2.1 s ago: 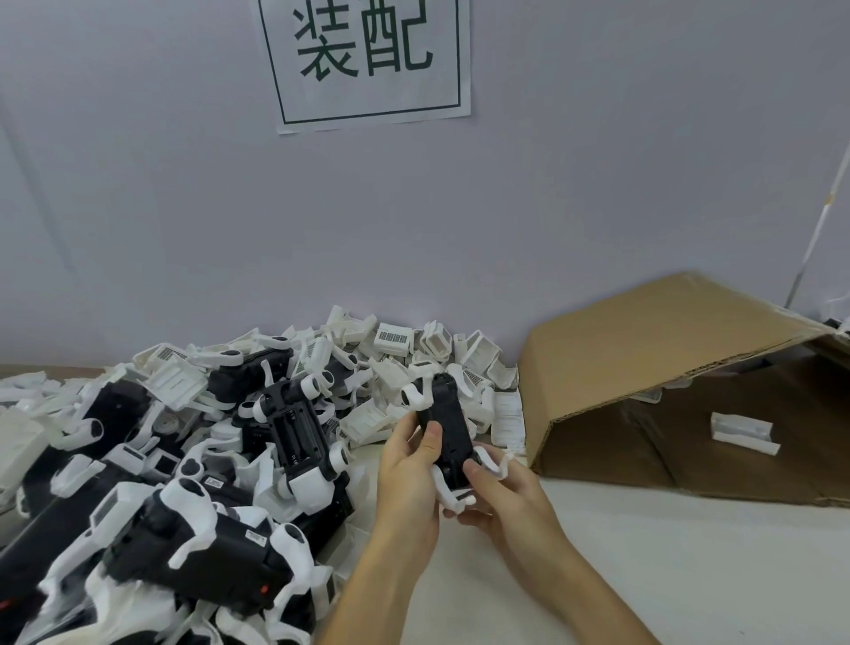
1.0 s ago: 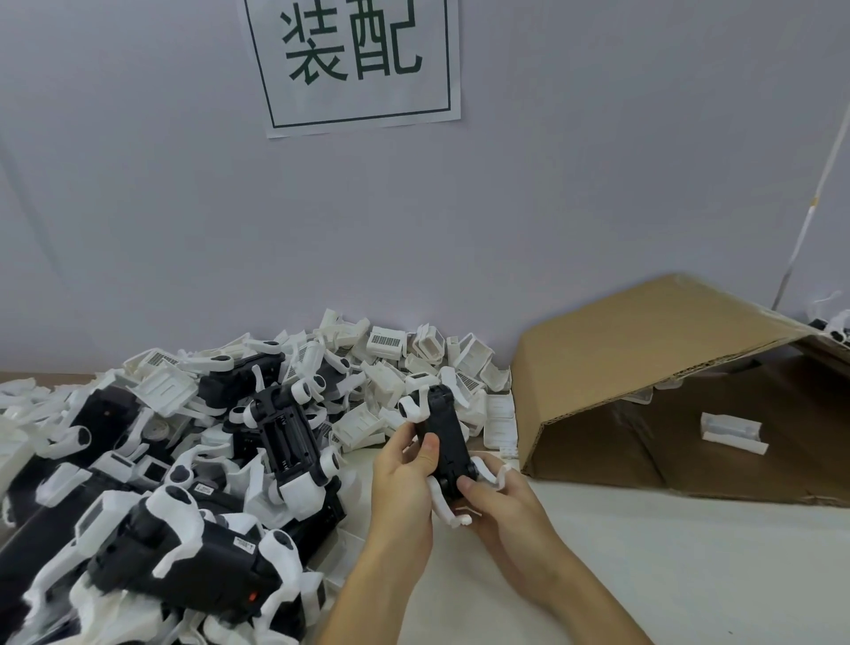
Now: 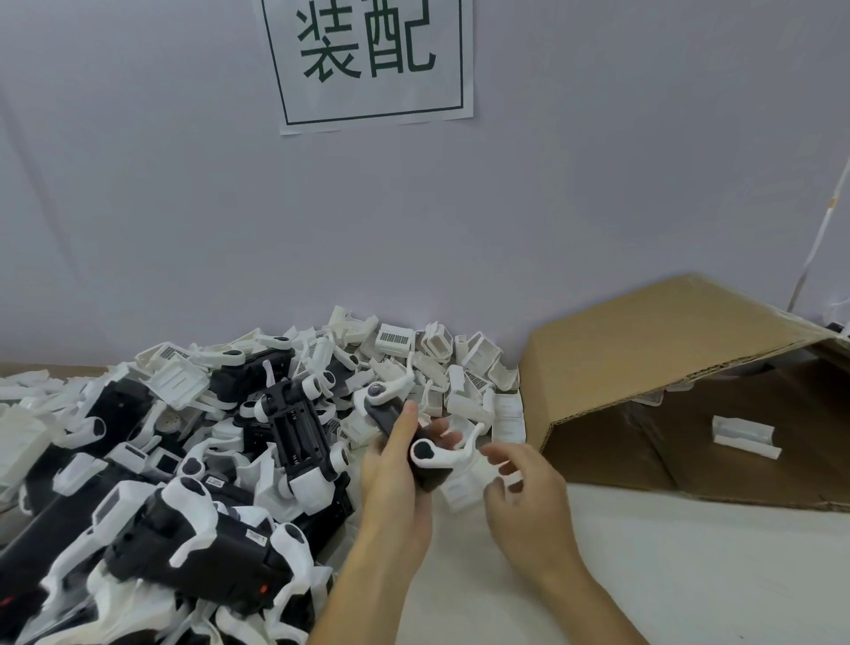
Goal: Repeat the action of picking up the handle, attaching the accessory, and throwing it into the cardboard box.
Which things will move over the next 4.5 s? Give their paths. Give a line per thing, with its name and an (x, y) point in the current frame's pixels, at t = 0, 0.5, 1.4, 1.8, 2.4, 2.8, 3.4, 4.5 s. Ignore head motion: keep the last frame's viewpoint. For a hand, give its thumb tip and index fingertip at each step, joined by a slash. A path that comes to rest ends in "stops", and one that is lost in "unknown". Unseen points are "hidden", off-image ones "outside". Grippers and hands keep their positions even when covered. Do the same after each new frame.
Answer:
black toy body with white legs: (409, 440) (408, 421) (434, 425) (472, 440) (480, 459) (479, 462) (487, 447) (512, 426)
white cover with grille: (469, 481) (485, 462) (511, 442) (489, 446) (482, 462) (479, 463) (487, 443) (517, 412)
left hand: (418, 405)/(431, 414) (405, 408)/(417, 407) (427, 429)/(439, 404) (481, 436)/(490, 417) (476, 432)/(494, 436) (462, 428)/(490, 451) (474, 429)/(498, 426) (409, 421)/(419, 421)
right hand: (496, 479)/(476, 454) (487, 474)/(476, 456) (481, 448)/(513, 421) (472, 439)/(475, 424) (493, 423)/(464, 419) (490, 431)/(463, 432) (498, 428)/(470, 422) (552, 424)/(527, 435)

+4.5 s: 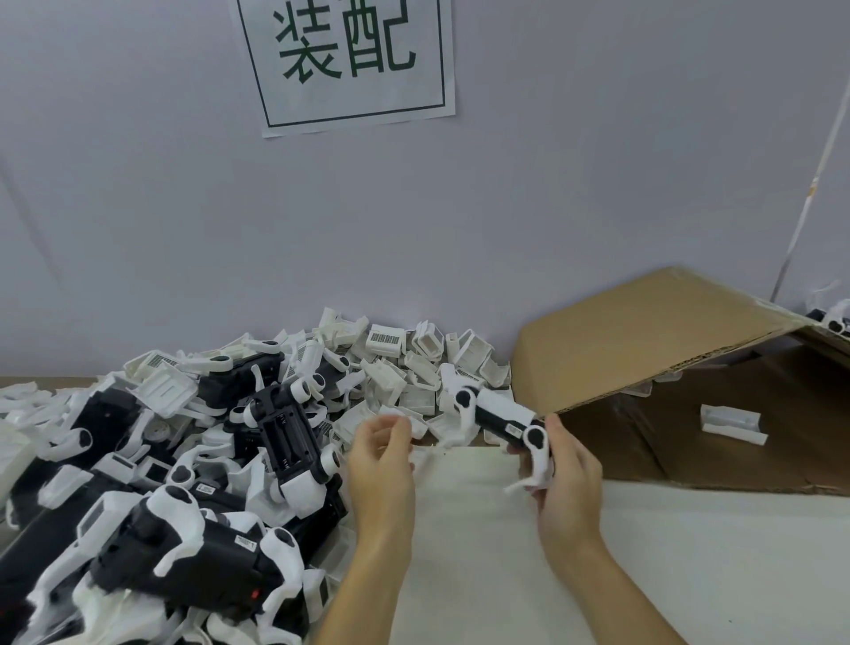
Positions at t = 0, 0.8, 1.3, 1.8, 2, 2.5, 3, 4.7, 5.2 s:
black toy body with white legs: (502, 422) (459, 443) (441, 444) (458, 431) (445, 443) (505, 331) hidden hidden hidden
white cover with grille: (506, 408) (461, 429) (435, 440) (463, 418) (453, 428) hidden hidden hidden hidden
black toy body with white legs: (286, 434) (286, 434) (286, 434) (286, 434) (286, 434) (286, 434) (286, 434) (352, 373) (386, 412)
left hand: (399, 420)/(409, 420) (402, 419)/(414, 396) (402, 415)/(394, 401) (431, 423)/(414, 388) (422, 421)/(414, 395) (382, 420)/(385, 394) (406, 445)/(427, 435) unknown
right hand: (541, 418)/(517, 431) (498, 436)/(483, 417) (462, 476)/(470, 428) (498, 435)/(480, 438) (458, 452)/(449, 474) (510, 334)/(487, 343) (483, 456)/(469, 436) (323, 368)/(336, 390) unknown

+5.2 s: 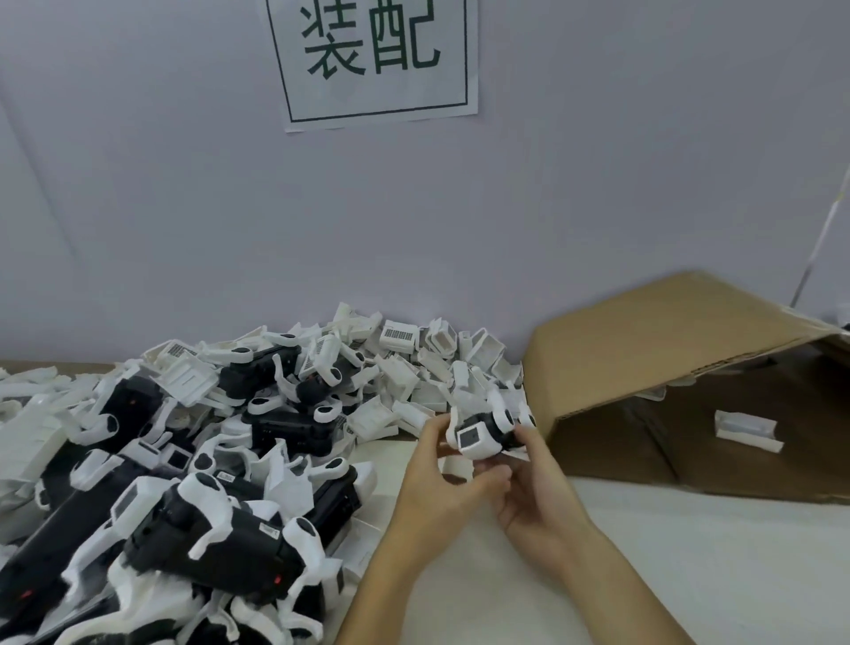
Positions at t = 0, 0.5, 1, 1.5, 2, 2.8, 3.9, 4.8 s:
black toy body with white legs: (405, 408) (434, 446) (460, 435) (458, 435) (496, 455) (427, 424) (441, 427) (451, 428)

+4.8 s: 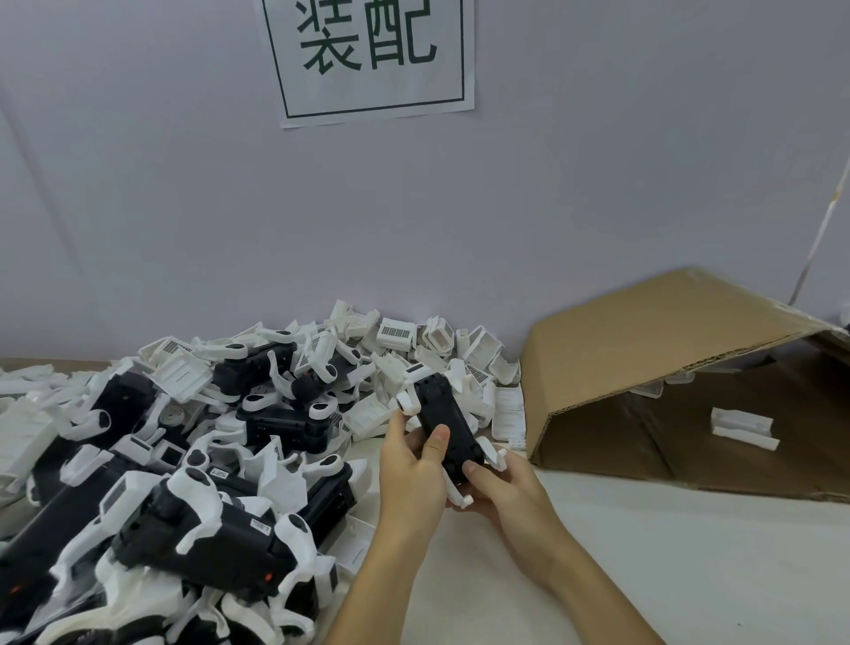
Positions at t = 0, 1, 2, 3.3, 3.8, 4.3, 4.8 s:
black toy body with white legs: (448, 426) (417, 420) (375, 413) (414, 425) (462, 443) stops
white cover with grille: hidden hidden hidden (480, 453) (487, 445) (467, 445) (465, 445)
left hand: (438, 426)/(438, 409) (420, 401)/(441, 422) (362, 403)/(362, 384) (412, 409)/(423, 399) (459, 428)/(473, 421) (434, 414)/(463, 418) (447, 417)/(480, 432)
right hand: (461, 465)/(449, 456) (454, 467)/(450, 428) (422, 454)/(426, 461) (498, 434)/(477, 431) (475, 435)/(497, 394) (458, 445)/(473, 410) (469, 436)/(454, 432)

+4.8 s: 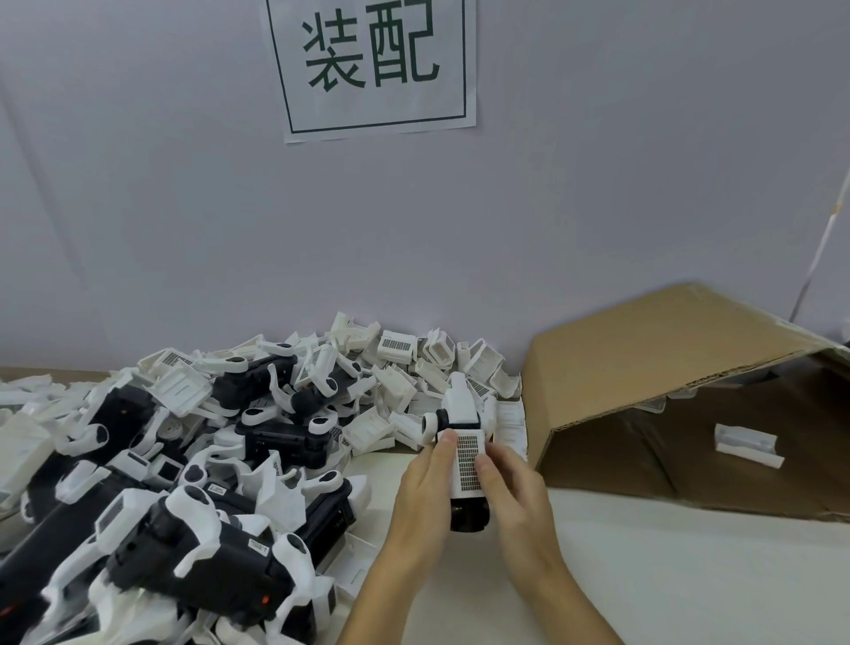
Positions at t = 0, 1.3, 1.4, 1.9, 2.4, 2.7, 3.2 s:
black toy body with white legs: (464, 467) (457, 459) (456, 455) (457, 450) (474, 427) (467, 439) (451, 445)
white cover with grille: (466, 461) (455, 457) (456, 454) (456, 448) (475, 421) (468, 427) (458, 434)
left hand: (449, 433)/(482, 449) (444, 443)/(470, 448) (447, 442)/(471, 444) (452, 459)/(467, 440) (440, 429)/(462, 419) (422, 426)/(408, 409) (412, 411)/(403, 406)
right hand: (470, 453)/(456, 449) (465, 452)/(449, 438) (464, 449)/(449, 437) (466, 453)/(450, 441) (457, 458)/(476, 419) (479, 450)/(480, 436) (479, 461)/(464, 454)

